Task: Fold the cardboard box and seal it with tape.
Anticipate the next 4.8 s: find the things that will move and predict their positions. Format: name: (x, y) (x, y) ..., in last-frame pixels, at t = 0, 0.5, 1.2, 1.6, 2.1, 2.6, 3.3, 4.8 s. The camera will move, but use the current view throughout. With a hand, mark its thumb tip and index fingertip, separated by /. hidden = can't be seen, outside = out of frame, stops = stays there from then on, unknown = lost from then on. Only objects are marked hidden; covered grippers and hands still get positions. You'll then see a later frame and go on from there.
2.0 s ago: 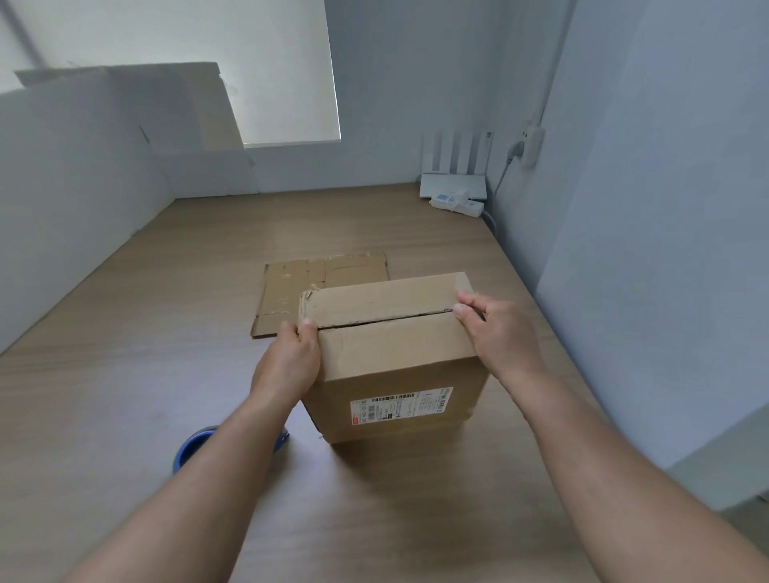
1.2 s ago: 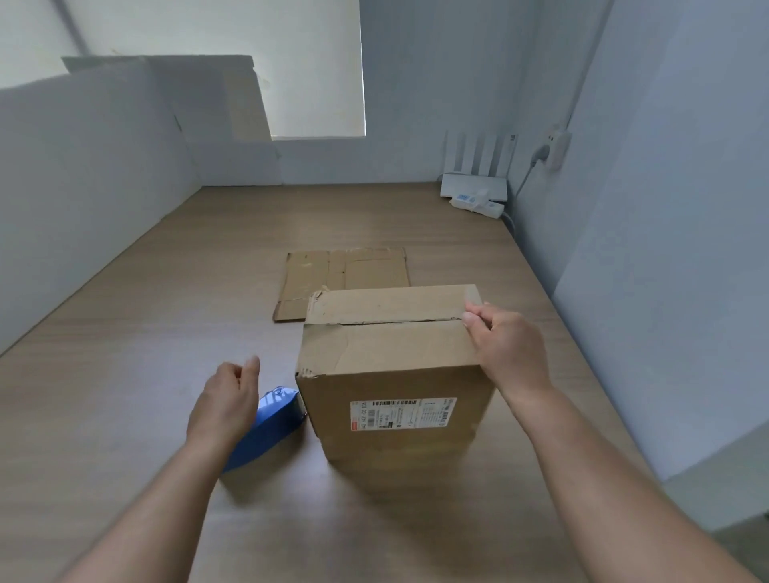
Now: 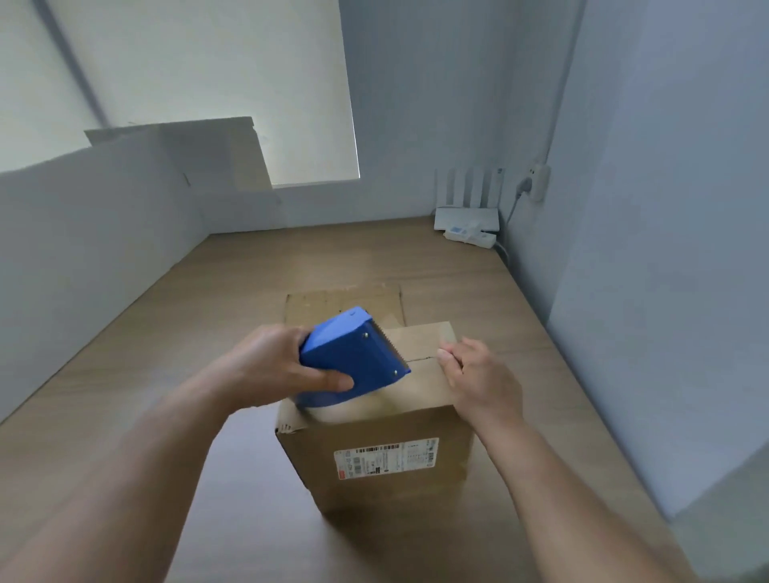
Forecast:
cardboard box with shipping label: (375, 421) (372, 421) (372, 421) (372, 421) (372, 421) (372, 421) (369, 417) (350, 405)
blue tape dispenser: (348, 361) (352, 362) (342, 336) (340, 337) (340, 344) (351, 341) (350, 342) hidden
left hand: (350, 378)/(336, 358) (355, 379)/(342, 358) (383, 350)/(357, 344) (379, 349)/(344, 345) (380, 361)/(343, 351) (386, 361)/(349, 351) (388, 355)/(345, 350) unknown
right hand: (444, 344)/(440, 336) (422, 327)/(418, 324) (446, 331)/(444, 351) (474, 333)/(470, 354) (470, 341)/(465, 361) (481, 352)/(479, 364) (455, 347)/(461, 369) (423, 329)/(435, 356)

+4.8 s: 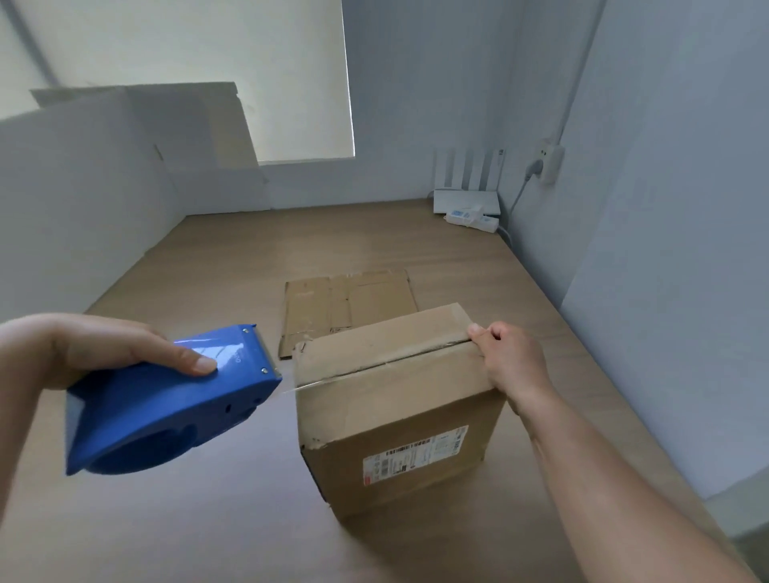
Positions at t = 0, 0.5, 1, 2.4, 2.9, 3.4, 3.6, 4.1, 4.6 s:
blue tape dispenser: hidden hidden (138, 408) (146, 421) (211, 436) (248, 455) (228, 481) stops
right hand: (474, 321)/(494, 351) (468, 322)/(482, 353) (467, 322)/(482, 354) (464, 322)/(479, 355) (465, 324)/(479, 356) (467, 321)/(479, 356) (467, 323)/(478, 356) (468, 321)/(480, 356) (424, 323)/(484, 324)

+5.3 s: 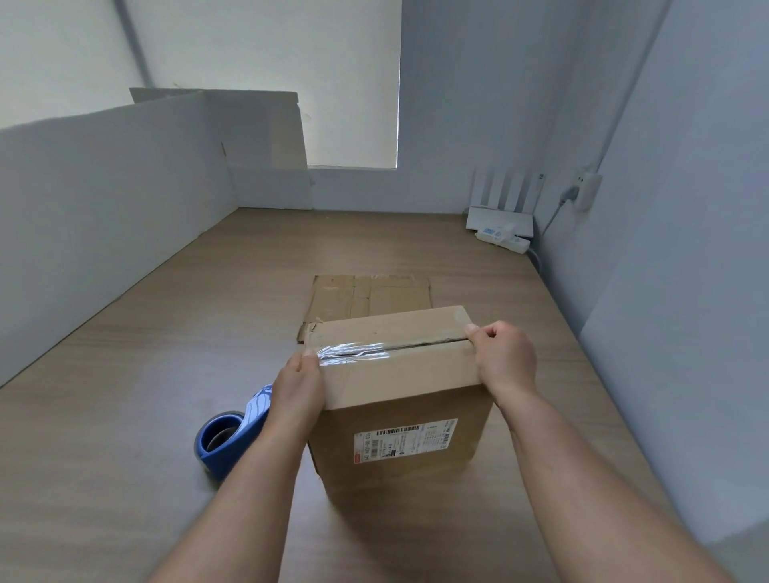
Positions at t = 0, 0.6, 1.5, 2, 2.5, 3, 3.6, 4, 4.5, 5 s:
cardboard box with shipping label: (399, 394) (403, 420) (418, 405) (412, 401) (412, 397) (407, 390) (400, 384) (418, 388) stops
blue tape dispenser: (233, 438) (233, 438) (233, 438) (233, 438) (233, 438) (233, 438) (250, 413) (283, 389) (310, 366) (334, 368)
left hand: (304, 349)/(321, 354) (381, 487)/(353, 372) (414, 414)/(380, 347) (403, 412)/(375, 341) (405, 407)/(380, 341) (322, 385)/(305, 347) (268, 416)/(247, 434) (294, 398)/(286, 396) (317, 375)/(321, 363) (332, 390)/(336, 361)
right hand: (473, 320)/(474, 340) (443, 304)/(446, 302) (418, 405)/(478, 343) (408, 415)/(459, 340) (407, 373)/(468, 338) (406, 410)/(451, 337) (412, 409)/(451, 334) (428, 358)/(461, 311) (402, 348)/(400, 348) (415, 340)/(413, 349)

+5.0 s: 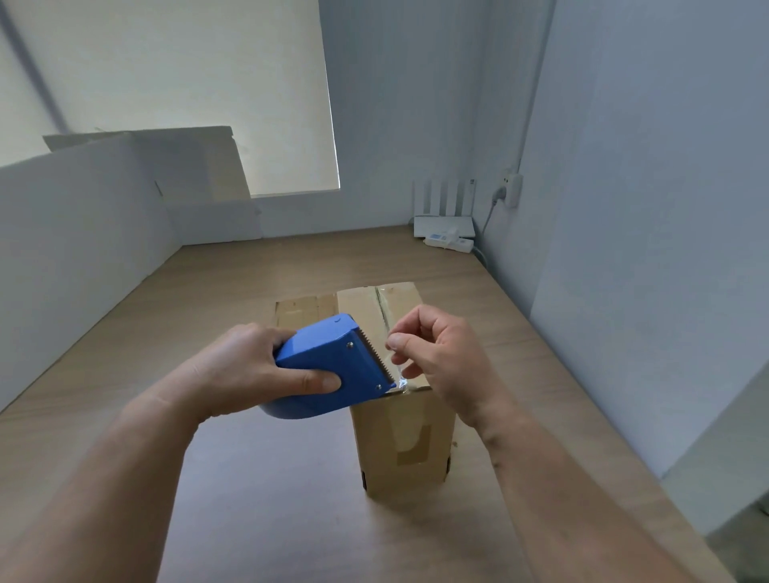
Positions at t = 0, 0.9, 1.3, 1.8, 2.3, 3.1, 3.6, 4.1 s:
cardboard box with shipping label: (399, 394) (399, 394) (399, 394) (399, 394) (399, 394) (391, 383) stops
blue tape dispenser: (327, 368) (200, 404) (209, 413) (168, 409) (204, 400) (270, 409) (245, 472) (249, 483)
left hand: (330, 385)/(322, 368) (252, 386)/(210, 412) (267, 388)/(215, 421) (202, 378)/(155, 401) (255, 378)/(210, 409) (317, 386)/(273, 406) (266, 447)/(243, 453) (286, 443)/(266, 451)
right hand: (391, 337)/(391, 345) (477, 365)/(481, 380) (469, 376)/(472, 387) (466, 375)/(468, 385) (478, 381)/(479, 392) (450, 358)/(462, 387) (435, 364)/(452, 387) (432, 363)/(449, 387)

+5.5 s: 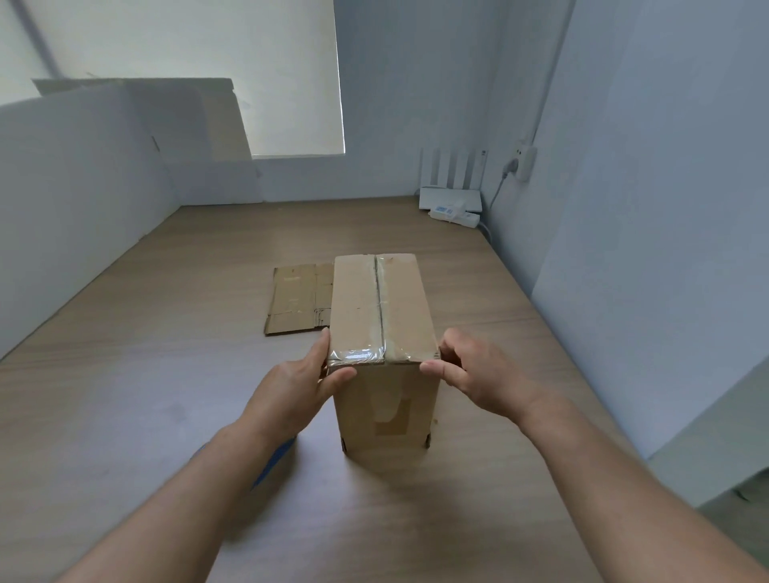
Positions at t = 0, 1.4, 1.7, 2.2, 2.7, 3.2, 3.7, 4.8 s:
cardboard box with shipping label: (383, 351) (382, 349) (382, 351) (381, 376) (383, 367) (405, 362) (377, 363) (367, 347)
blue tape dispenser: (274, 459) (274, 459) (274, 459) (274, 459) (274, 459) (274, 459) (274, 459) (237, 449)
left hand: (348, 364)/(327, 321) (337, 369)/(341, 359) (334, 368)/(338, 360) (330, 321)/(301, 306) (331, 320)/(281, 308) (359, 346)/(283, 319) (371, 375)/(312, 351) (265, 446)/(238, 457)
right hand: (421, 363)/(447, 363) (408, 359)/(448, 365) (416, 364)/(443, 366) (439, 363)/(430, 334) (460, 326)/(490, 313) (476, 318)/(510, 303) (420, 319)/(413, 328) (391, 318)/(412, 293)

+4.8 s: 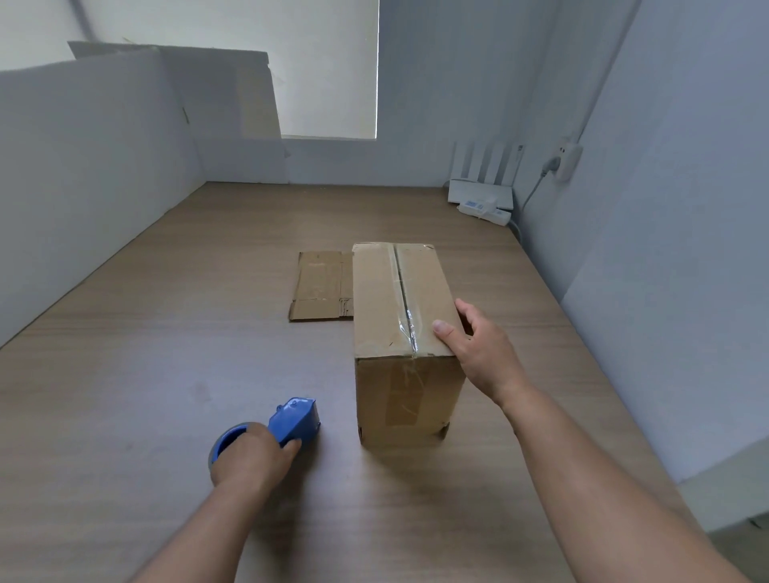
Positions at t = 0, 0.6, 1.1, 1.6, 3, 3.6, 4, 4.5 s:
blue tape dispenser: (267, 438) (263, 355) (337, 393) hidden (320, 340) (281, 336) (240, 354) (265, 362)
left hand: (290, 436)/(262, 444) (285, 358)/(271, 359) (330, 386)/(324, 359) (355, 379)/(336, 355) (327, 353)/(285, 359) (301, 347)/(256, 353) (272, 354)/(238, 374) (310, 346)/(273, 353)
right hand: (434, 319)/(454, 293) (446, 293)/(457, 270) (389, 321)/(382, 304) (425, 310)/(427, 327) (472, 352)/(482, 370) (451, 327)/(457, 349) (442, 331)/(448, 350) (442, 329)/(446, 344)

